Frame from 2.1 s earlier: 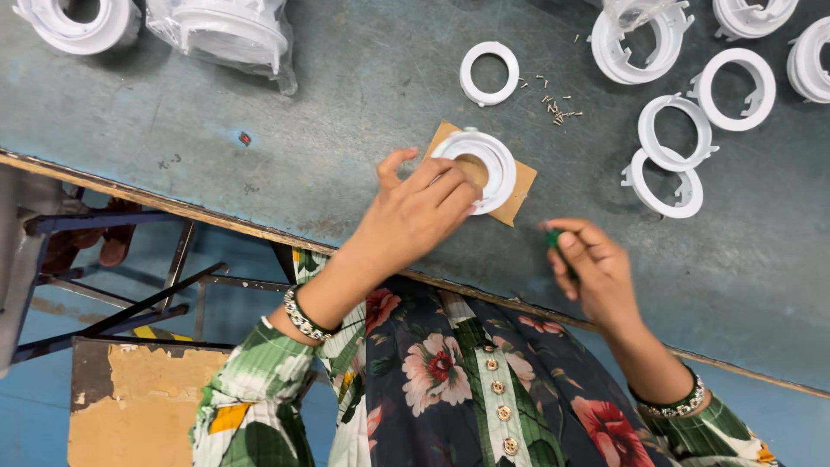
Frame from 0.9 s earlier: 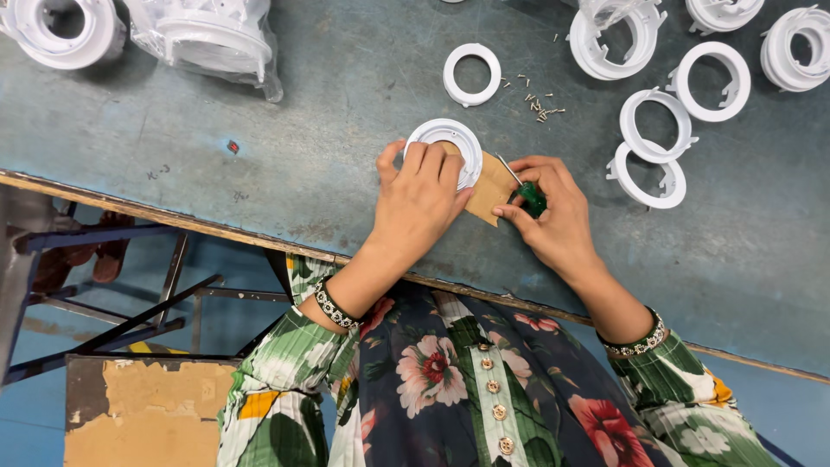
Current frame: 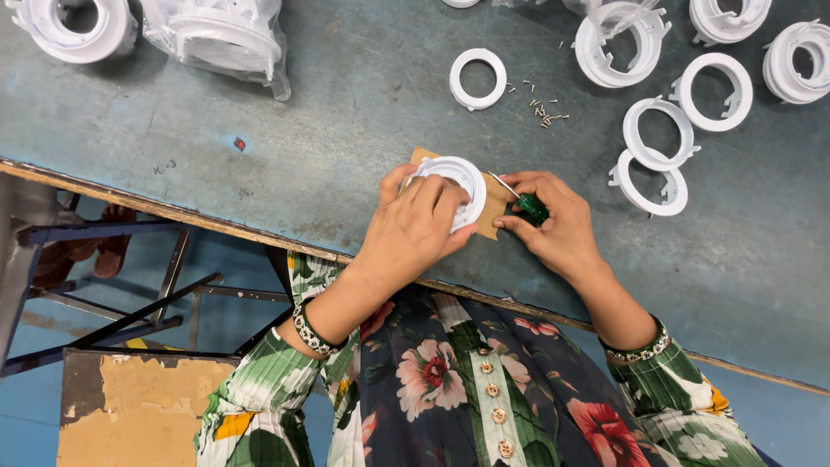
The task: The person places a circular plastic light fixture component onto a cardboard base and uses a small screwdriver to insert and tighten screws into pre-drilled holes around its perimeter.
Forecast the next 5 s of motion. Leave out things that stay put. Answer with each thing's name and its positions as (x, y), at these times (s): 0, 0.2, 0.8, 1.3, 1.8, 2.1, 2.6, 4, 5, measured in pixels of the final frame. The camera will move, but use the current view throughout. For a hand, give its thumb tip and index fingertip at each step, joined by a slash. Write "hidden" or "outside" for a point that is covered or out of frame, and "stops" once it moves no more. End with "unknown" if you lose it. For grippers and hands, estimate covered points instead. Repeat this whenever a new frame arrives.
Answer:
small green-handled screwdriver: (523, 202) (517, 207) (514, 245) (512, 242) (522, 237) (523, 240) (527, 235) (526, 233) (520, 234)
left hand: (467, 230)/(462, 199) (472, 219)/(465, 196) (473, 226)/(468, 188) (477, 223)/(468, 187) (480, 222)/(471, 197) stops
right hand: (495, 220)/(513, 198) (503, 220)/(512, 198) (507, 252)/(519, 234) (506, 251)/(518, 233) (517, 241)/(525, 232) (511, 243)/(534, 231) (517, 239)/(534, 231) (516, 237)/(536, 228) (517, 239)/(524, 235)

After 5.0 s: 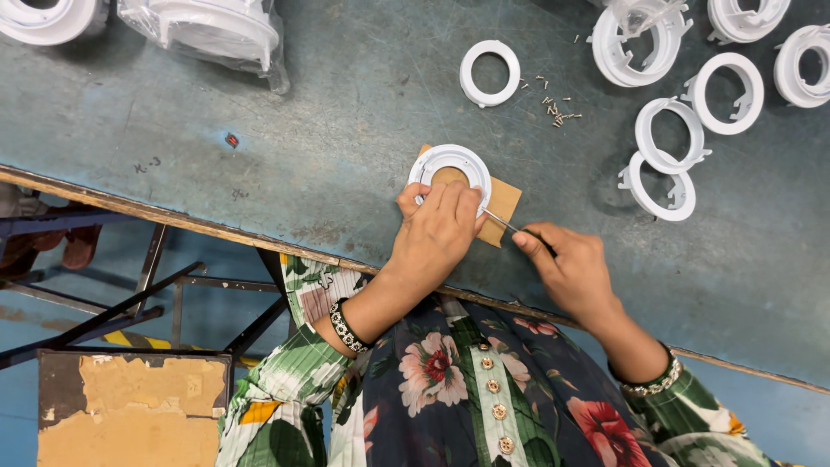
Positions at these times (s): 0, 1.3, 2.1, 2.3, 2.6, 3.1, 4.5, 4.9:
white two-ring plastic light fixture: (450, 184) (442, 186) (463, 212) (475, 201) (476, 203) (477, 201) (429, 180) (425, 181)
small green-handled screwdriver: (521, 233) (508, 226) (525, 201) (538, 194) (537, 195) (541, 194) (498, 255) (497, 255)
left hand: (483, 218)/(476, 192) (478, 219)/(471, 193) (429, 184)/(455, 186) (450, 210)/(459, 175) (450, 208)/(459, 179) (448, 208)/(455, 178) (365, 152)/(414, 115) (362, 155)/(406, 116)
right hand: (519, 239)/(525, 234) (516, 228)/(502, 238) (490, 207)/(478, 193) (504, 196)/(492, 186) (502, 198)/(492, 191) (509, 198)/(496, 188) (496, 259)/(498, 239) (495, 259)/(497, 239)

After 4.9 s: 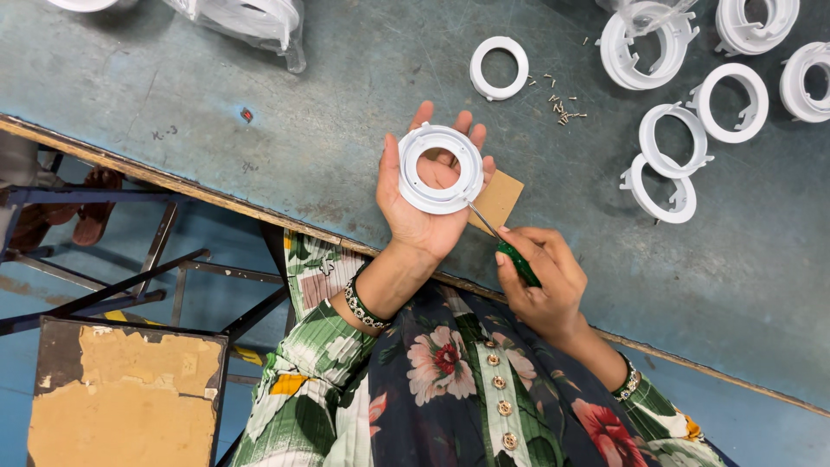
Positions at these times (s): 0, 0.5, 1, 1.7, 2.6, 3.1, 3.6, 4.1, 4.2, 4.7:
white two-ring plastic light fixture: (440, 169) (434, 170) (425, 170) (432, 181) (435, 183) (435, 187) stops
left hand: (381, 136)/(426, 104) (383, 148)/(415, 102) (391, 165)/(406, 113) (407, 204)/(420, 141) (418, 205)/(422, 139) (416, 207)/(426, 141) (416, 208)/(428, 145) (416, 206)/(428, 140) stops
right hand: (502, 250)/(506, 229) (497, 247)/(508, 219) (496, 241)/(489, 222) (521, 245)/(494, 264) (511, 252)/(490, 246) (514, 245)/(487, 255) (514, 258)/(493, 247) (510, 255)/(485, 249) (502, 253)/(507, 229) (510, 253)/(486, 249)

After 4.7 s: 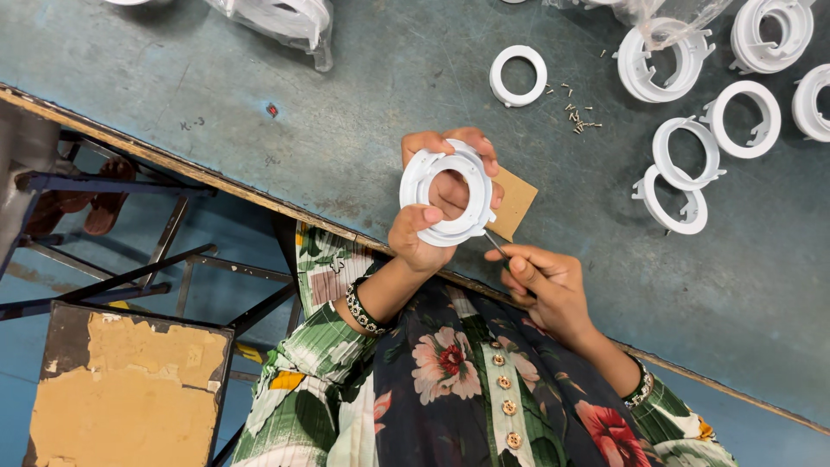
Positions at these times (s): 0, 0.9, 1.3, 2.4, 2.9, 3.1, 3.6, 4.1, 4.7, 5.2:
white two-ring plastic light fixture: (446, 192) (438, 169) (513, 205) (522, 175) (522, 167) (517, 165) (517, 166) (540, 168) (593, 195) outside
small green-handled screwdriver: (508, 258) (521, 260) (549, 190) (559, 169) (557, 167) (549, 166) (545, 163) (546, 158) (565, 181) (793, 188)
left hand: (432, 210)/(443, 143) (404, 164)/(429, 100) (491, 179)/(514, 148) (485, 184)/(492, 162) (481, 180)/(489, 159) (480, 178)/(487, 153) (476, 175)/(481, 151) (475, 176)/(479, 149) (476, 183)/(484, 148) (489, 190)/(499, 167)
right hand: (517, 261)/(494, 256) (518, 262)/(505, 265) (526, 196)/(531, 181) (535, 173)/(539, 185) (528, 181)/(537, 182) (523, 179)/(531, 179) (515, 178)/(524, 179) (521, 171)/(524, 177) (571, 200)/(533, 195) (753, 190)/(797, 181)

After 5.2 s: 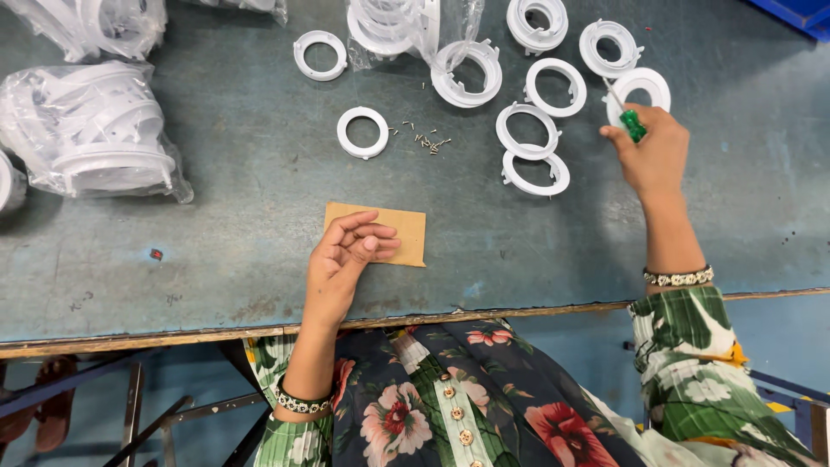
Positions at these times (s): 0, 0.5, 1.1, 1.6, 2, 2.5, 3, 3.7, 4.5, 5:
white two-ring plastic light fixture: (638, 100) (624, 113) (620, 115) stops
small green-handled screwdriver: (626, 114) (618, 121) (622, 123) (574, 113) (617, 101) (525, 149) (456, 187) (443, 205) (431, 226) (450, 218)
white plastic ring with tabs: (555, 87) (555, 87) (555, 87) (553, 83) (579, 71) (456, 164) (412, 237) (401, 243) (376, 245) (375, 243)
left hand: (372, 239)/(376, 214) (373, 240)/(379, 218) (375, 238)/(380, 216) (374, 238)/(381, 217) (374, 242)/(380, 220) (395, 262)/(382, 215) (390, 256)/(374, 212) (372, 244)/(366, 230) (350, 245)/(343, 230) (358, 249)/(328, 218)
right hand: (600, 129)/(627, 107) (599, 137)/(622, 118) (605, 116)/(619, 110) (565, 120)/(567, 93) (596, 92)/(597, 83) (499, 154)/(489, 166) (436, 199)/(434, 222) (422, 215)/(418, 234) (409, 239)/(397, 216) (424, 244)/(419, 205)

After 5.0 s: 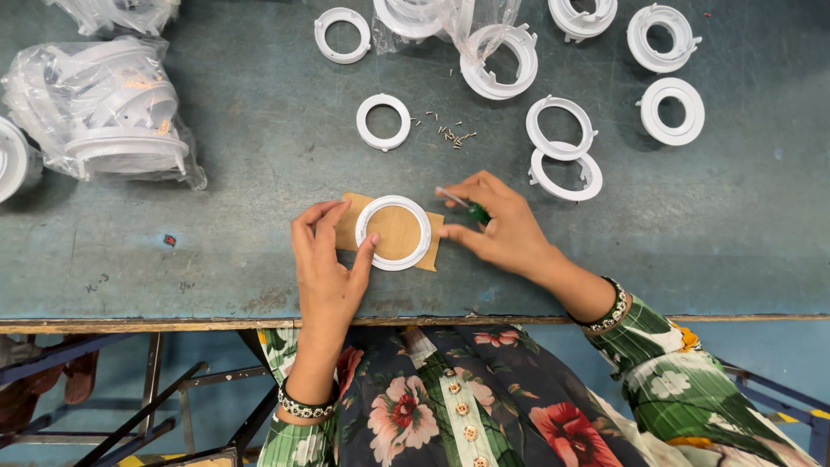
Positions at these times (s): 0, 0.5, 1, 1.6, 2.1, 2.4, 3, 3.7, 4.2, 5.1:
small green-handled screwdriver: (472, 209) (453, 236) (452, 237) (450, 236) (447, 235) (450, 236) (449, 232) (443, 233) (441, 234) (447, 242)
left hand: (375, 236)/(346, 202) (376, 237)/(358, 209) (382, 239)/(371, 209) (373, 228)/(367, 210) (368, 227)/(361, 214) (368, 228)/(362, 214) (370, 228)/(364, 217) (366, 228)/(359, 216) stops
right hand: (443, 234)/(441, 193) (432, 276)/(432, 213) (433, 270)/(432, 217) (429, 271)/(429, 220) (432, 272)/(432, 222) (430, 273)/(431, 222) (428, 274)/(438, 225) (426, 262)/(432, 232) (427, 271)/(431, 233) (433, 276)/(442, 243)

